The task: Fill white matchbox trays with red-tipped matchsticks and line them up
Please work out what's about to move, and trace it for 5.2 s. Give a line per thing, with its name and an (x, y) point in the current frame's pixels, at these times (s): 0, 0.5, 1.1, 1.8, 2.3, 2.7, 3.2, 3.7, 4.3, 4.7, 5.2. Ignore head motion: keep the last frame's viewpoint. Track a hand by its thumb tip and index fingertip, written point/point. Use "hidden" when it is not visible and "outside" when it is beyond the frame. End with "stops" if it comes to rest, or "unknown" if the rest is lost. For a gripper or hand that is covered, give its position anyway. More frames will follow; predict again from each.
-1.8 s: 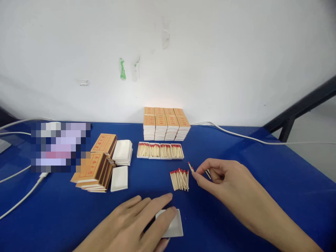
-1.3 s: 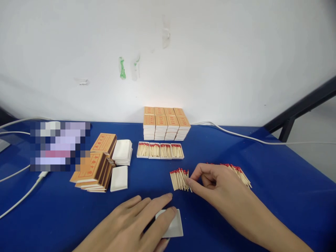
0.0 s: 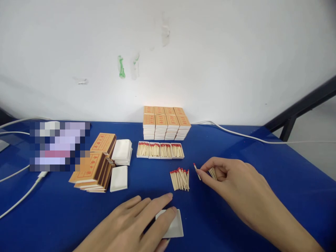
red-tipped matchstick: (197, 172) (186, 178) hidden hidden hidden hidden hidden hidden hidden hidden hidden
red-tipped matchstick: hidden hidden (206, 171) (187, 178) (184, 179) (190, 180) (194, 178) (188, 179) hidden hidden hidden
left hand: (159, 227)/(175, 213) (176, 228)/(184, 202) (161, 228)/(175, 212) (159, 227)/(175, 213) (160, 230)/(174, 213) (161, 227)/(175, 212) (162, 228)/(176, 212) (160, 225)/(174, 211) (161, 224)/(176, 212) (162, 224)/(176, 212) (160, 223)/(176, 212)
right hand: (195, 168)/(202, 177) (185, 171)/(194, 184) (206, 170)/(214, 178) (183, 173)/(193, 185) (180, 171)/(190, 185) (188, 165)/(198, 181) (196, 174)/(200, 182) (187, 170)/(196, 185) (203, 157)/(211, 170) (209, 172)/(218, 181) (210, 173)/(214, 181)

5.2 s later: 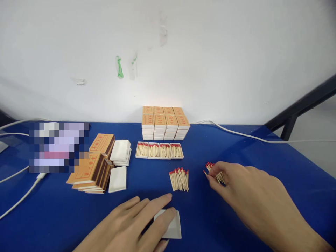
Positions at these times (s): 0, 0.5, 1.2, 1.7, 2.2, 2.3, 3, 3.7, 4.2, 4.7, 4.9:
red-tipped matchstick: (207, 176) (186, 179) hidden hidden hidden hidden hidden hidden hidden hidden hidden
red-tipped matchstick: hidden hidden (208, 170) (203, 173) (185, 178) hidden hidden hidden hidden hidden hidden
red-tipped matchstick: hidden hidden hidden hidden hidden hidden (204, 171) (180, 178) (173, 175) hidden hidden
right hand: (209, 173)/(213, 181) (186, 174)/(193, 185) (208, 165)/(214, 170) (202, 169)/(206, 177) (183, 171)/(190, 183) (191, 164)/(198, 177) (204, 169)/(211, 177) (180, 173)/(190, 186) (180, 171)/(190, 185) (184, 170)/(185, 176) (184, 169)/(185, 175)

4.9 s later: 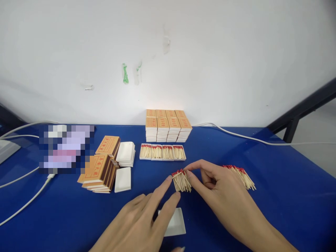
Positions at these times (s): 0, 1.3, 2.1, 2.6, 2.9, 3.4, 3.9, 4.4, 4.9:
left hand: (171, 234)/(178, 194) (182, 240)/(170, 179) (186, 245)/(172, 186) (180, 238)/(173, 186) (180, 241)/(173, 186) (177, 235)/(175, 185) (179, 233)/(179, 193) (182, 238)/(180, 192) (176, 231)/(174, 196)
right hand: (187, 170)/(188, 177) (189, 191)/(186, 191) (179, 190)/(178, 194) (182, 178)/(179, 169) (180, 179)/(176, 172) (194, 170)/(187, 165) (195, 171)/(183, 167) (198, 169)/(185, 167) (202, 170)/(195, 176)

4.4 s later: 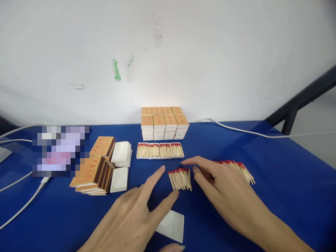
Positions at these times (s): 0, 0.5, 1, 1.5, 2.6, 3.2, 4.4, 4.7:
red-tipped matchstick: hidden hidden hidden hidden hidden (208, 169) (190, 176) hidden
left hand: (180, 239)/(177, 191) (173, 232)/(171, 195) (174, 232)/(172, 196) (169, 231)/(176, 212) (169, 231)/(176, 212) (167, 232)/(174, 210) (168, 236)/(172, 213) (171, 236)/(176, 212)
right hand: (196, 167)/(183, 164) (199, 167)/(193, 173) (214, 158)/(216, 164) (214, 168)/(221, 177) (192, 163)/(201, 180) (208, 169)/(220, 179) (190, 173)/(201, 190) (193, 170)/(203, 188)

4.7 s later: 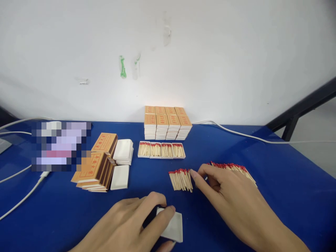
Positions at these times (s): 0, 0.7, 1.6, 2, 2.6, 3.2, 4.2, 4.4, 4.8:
red-tipped matchstick: hidden (205, 174) (206, 174) (191, 177) hidden hidden hidden hidden hidden
red-tipped matchstick: hidden hidden hidden hidden hidden (203, 172) (189, 179) hidden hidden
left hand: (173, 236)/(177, 212) (173, 231)/(176, 211) (171, 231)/(175, 212) (170, 230)/(176, 212) (170, 233)/(176, 213) (171, 235)/(175, 213) (171, 232)/(176, 212) (172, 233)/(177, 212) (169, 230)/(175, 210)
right hand: (195, 171)/(204, 190) (206, 173)/(211, 181) (207, 171)/(211, 176) (190, 169)/(198, 182) (207, 160)/(216, 168) (201, 169)/(209, 178) (187, 167)/(198, 184) (198, 161)/(208, 176) (212, 169)/(223, 177)

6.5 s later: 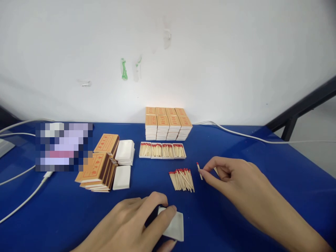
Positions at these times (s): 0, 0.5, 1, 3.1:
left hand: (169, 229)/(176, 214) (171, 227)/(177, 211) (173, 232)/(177, 211) (187, 230)/(201, 237)
right hand: (198, 170)/(208, 179) (193, 166)/(204, 178) (214, 166)/(220, 170) (196, 163)/(204, 175)

